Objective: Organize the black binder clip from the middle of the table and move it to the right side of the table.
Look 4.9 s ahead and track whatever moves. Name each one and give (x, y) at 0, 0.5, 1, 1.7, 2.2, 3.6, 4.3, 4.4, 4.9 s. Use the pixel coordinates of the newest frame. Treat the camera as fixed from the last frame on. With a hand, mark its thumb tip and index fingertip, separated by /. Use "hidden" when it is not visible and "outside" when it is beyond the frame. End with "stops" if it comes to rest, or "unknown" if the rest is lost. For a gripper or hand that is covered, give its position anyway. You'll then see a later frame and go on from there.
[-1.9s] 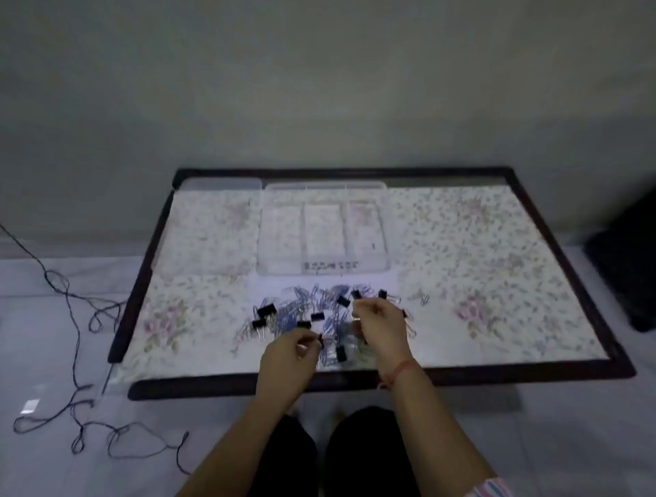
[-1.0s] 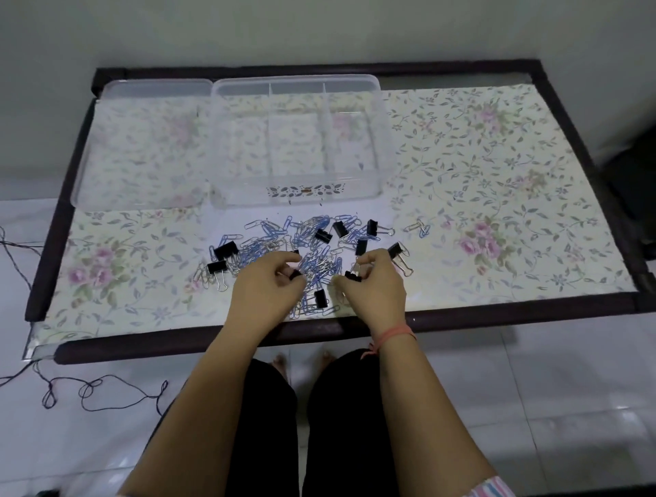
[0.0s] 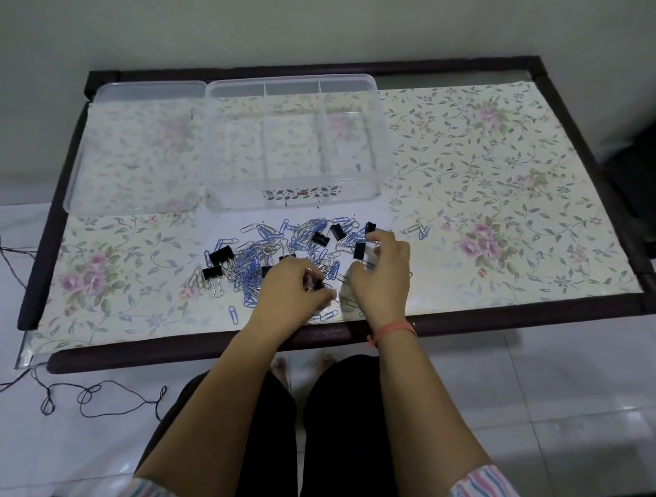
black binder clip: (337, 232) (337, 232) (337, 232) (338, 230) (358, 215) hidden hidden hidden hidden
black binder clip: (359, 250) (354, 260) (374, 255) hidden hidden hidden hidden hidden hidden
black binder clip: (316, 284) (301, 268) hidden hidden hidden hidden hidden hidden hidden
black binder clip: (396, 251) (396, 251) (396, 251) (396, 251) hidden hidden (407, 243) (426, 237) hidden
bunch of small black binder clips: hidden hidden hidden hidden (362, 232) (487, 243) (494, 247) stops
left hand: (332, 287)/(322, 278) (312, 243)/(312, 253) (313, 241)/(311, 245) (317, 236)/(302, 223) (316, 235)/(305, 235) (467, 224)/(472, 219) (369, 239)/(377, 224) (369, 236)/(376, 217) (234, 232)/(242, 254)
right hand: (360, 263)/(364, 236) (353, 268)/(356, 246) (368, 237)/(364, 226) (342, 237)/(331, 212) (360, 214)/(353, 218) (514, 239)/(516, 228) (405, 241)/(416, 230) (420, 233)/(422, 224) (321, 236)/(335, 251)

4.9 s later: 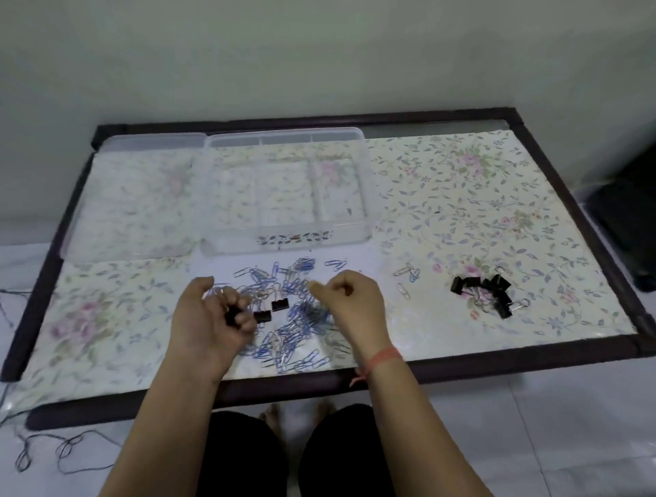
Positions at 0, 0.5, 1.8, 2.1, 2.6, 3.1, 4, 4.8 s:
black binder clip: (212, 301) (212, 301) (212, 301) (213, 301) (215, 301) (244, 297) (285, 266) (226, 300)
black binder clip: (203, 318) (203, 318) (203, 318) (203, 318) (203, 318) (212, 314) (221, 305) (141, 311)
bunch of large black binder clips: (234, 314) hidden (236, 299) (212, 304) hidden hidden hidden (147, 319)
left hand: (226, 281)/(232, 304) (261, 325)/(248, 315) (246, 270)/(257, 286) (211, 281)/(218, 273) (191, 323)/(183, 322) (215, 321)/(209, 304) (210, 293)/(222, 288) (118, 293)/(145, 289)
right hand: (311, 283)/(325, 298) (277, 308)/(273, 298) (291, 275)/(305, 289) (280, 275)/(293, 286) (213, 294)/(204, 281) (235, 290)/(237, 285) (266, 269)/(266, 280) (202, 275)/(204, 287)

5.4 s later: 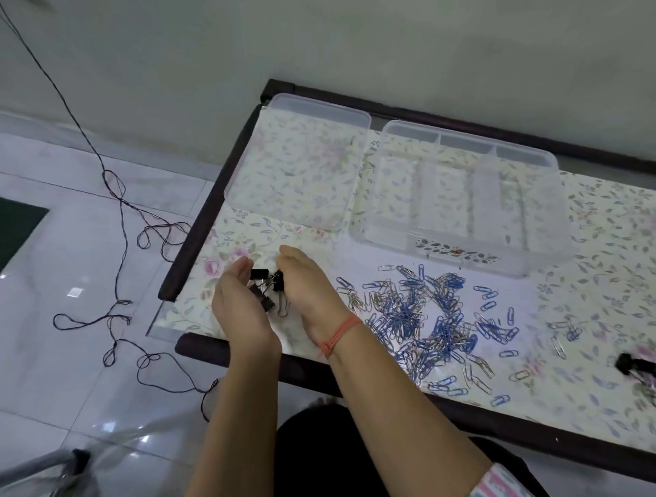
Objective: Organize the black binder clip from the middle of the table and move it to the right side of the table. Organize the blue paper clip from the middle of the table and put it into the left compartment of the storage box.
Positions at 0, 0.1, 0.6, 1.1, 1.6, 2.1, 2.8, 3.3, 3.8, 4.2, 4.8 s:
bunch of blue and silver paper clips: (422, 323) (422, 323) (422, 323) (420, 323) (430, 317) (437, 315) (445, 313) (447, 311) (443, 305) (466, 315) (432, 317)
left hand: (236, 276)/(250, 254) (243, 275)/(254, 255) (291, 265)/(299, 246) (360, 367)/(360, 324) (389, 339)/(390, 320) (401, 357)/(413, 344) (424, 352)/(438, 339) (437, 345)/(445, 334) (482, 328)/(484, 321) (477, 314)/(476, 309) (389, 282)/(386, 261)
right hand: (287, 264)/(284, 260) (285, 260)/(286, 239) (318, 314)/(321, 299) (414, 356)/(430, 310) (423, 366)/(448, 310) (433, 379)/(457, 327) (485, 380)/(508, 355) (501, 356)/(513, 339) (566, 349)/(575, 333) (547, 336)/(542, 316) (500, 302)/(489, 285)

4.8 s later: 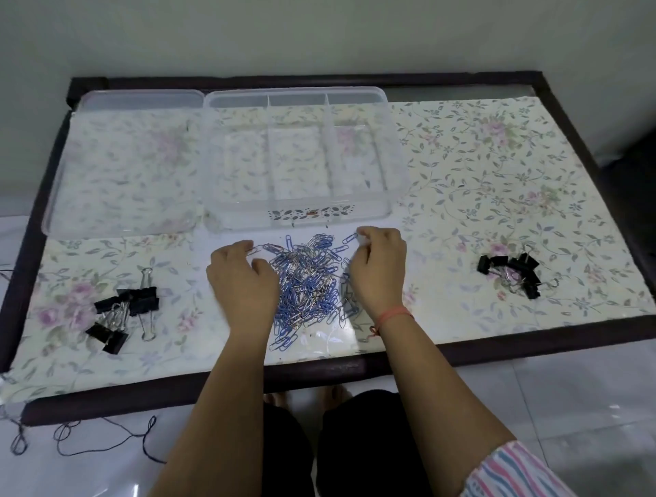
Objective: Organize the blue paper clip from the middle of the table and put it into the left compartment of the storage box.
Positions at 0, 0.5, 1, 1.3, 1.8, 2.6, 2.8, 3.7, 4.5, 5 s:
bunch of blue and silver paper clips: (308, 284) (303, 288) (296, 297) (305, 304) (306, 294) (312, 251) (310, 176) stops
left hand: (253, 265)/(249, 244) (260, 269)/(269, 239) (269, 280)/(284, 262) (255, 316)/(244, 271) (304, 315)/(300, 275) (293, 262)/(310, 242) (296, 184)/(309, 162) (269, 216)/(281, 210) (247, 290)/(268, 274) (310, 346)/(288, 284)
right hand: (366, 248)/(356, 234) (334, 250)/(320, 234) (317, 273)/(297, 261) (369, 290)/(359, 249) (315, 309)/(308, 272) (321, 267)/(319, 256) (320, 195)/(318, 175) (333, 226)/(320, 213) (298, 290)/(289, 285) (350, 339)/(344, 275)

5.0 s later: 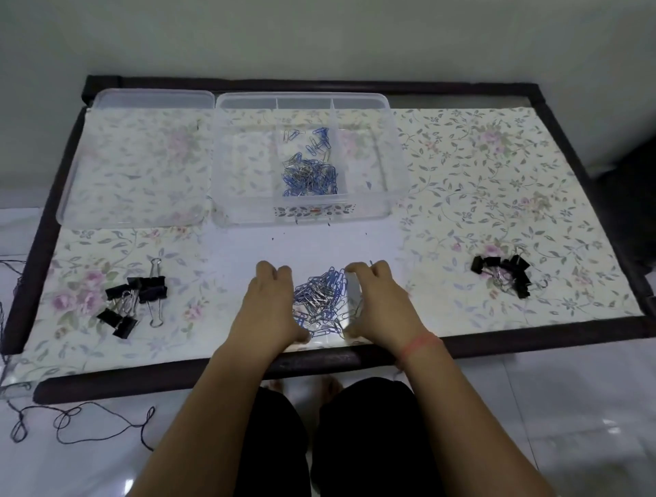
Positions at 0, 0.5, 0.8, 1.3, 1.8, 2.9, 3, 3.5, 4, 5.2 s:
left hand: (310, 338)/(291, 279) (302, 303)/(309, 282) (294, 289)/(306, 272) (311, 151)/(314, 132) (295, 187)/(310, 165) (302, 308)/(301, 294) (298, 305)/(302, 297) (285, 299)/(295, 289) (282, 293)/(292, 278) (300, 306)/(289, 306)
right hand: (349, 332)/(344, 271) (320, 298)/(314, 284) (320, 286)/(311, 274) (333, 145)/(327, 139) (345, 194)/(331, 187) (314, 295)/(310, 292) (319, 294)/(314, 290) (314, 294)/(313, 290) (329, 288)/(332, 279) (327, 297)/(331, 302)

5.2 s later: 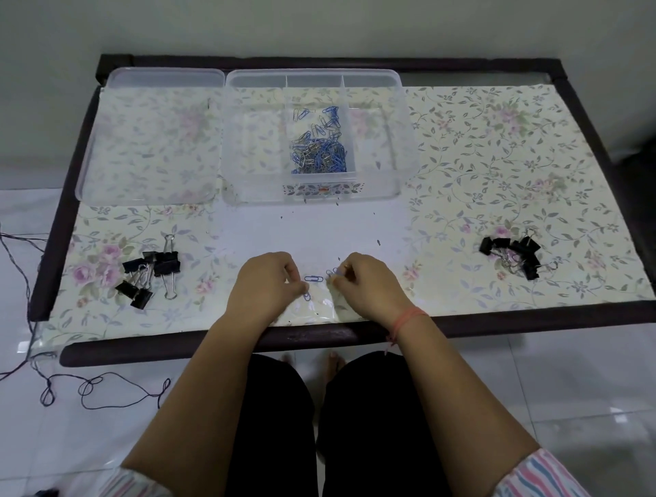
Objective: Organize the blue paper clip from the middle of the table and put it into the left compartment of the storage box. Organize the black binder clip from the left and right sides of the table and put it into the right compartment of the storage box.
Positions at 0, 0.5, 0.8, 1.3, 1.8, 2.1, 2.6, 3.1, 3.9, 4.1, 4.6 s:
bunch of large black binder clips: (148, 274) (148, 274) (148, 274) (148, 274) (148, 274) (148, 274) (148, 274) (148, 274) (138, 265) (131, 269) (144, 268)
left hand: (308, 282)/(297, 281) (305, 294)/(302, 291) (305, 263)/(307, 265) (322, 279)/(314, 272) (315, 237)/(315, 235) (291, 133)/(297, 129) (287, 100)/(310, 114) (140, 279)/(134, 272) (120, 294)/(128, 279) (91, 302)/(103, 298) (150, 282)/(125, 282)
right hand: (334, 274)/(338, 279) (348, 255)/(341, 251) (368, 253)/(371, 251) (366, 240)/(371, 256) (367, 223)/(372, 230) (362, 124)/(363, 119) (339, 112)/(330, 107) (224, 254)/(206, 252) (175, 275)/(187, 267) (191, 240)/(178, 248) (166, 254)/(169, 248)

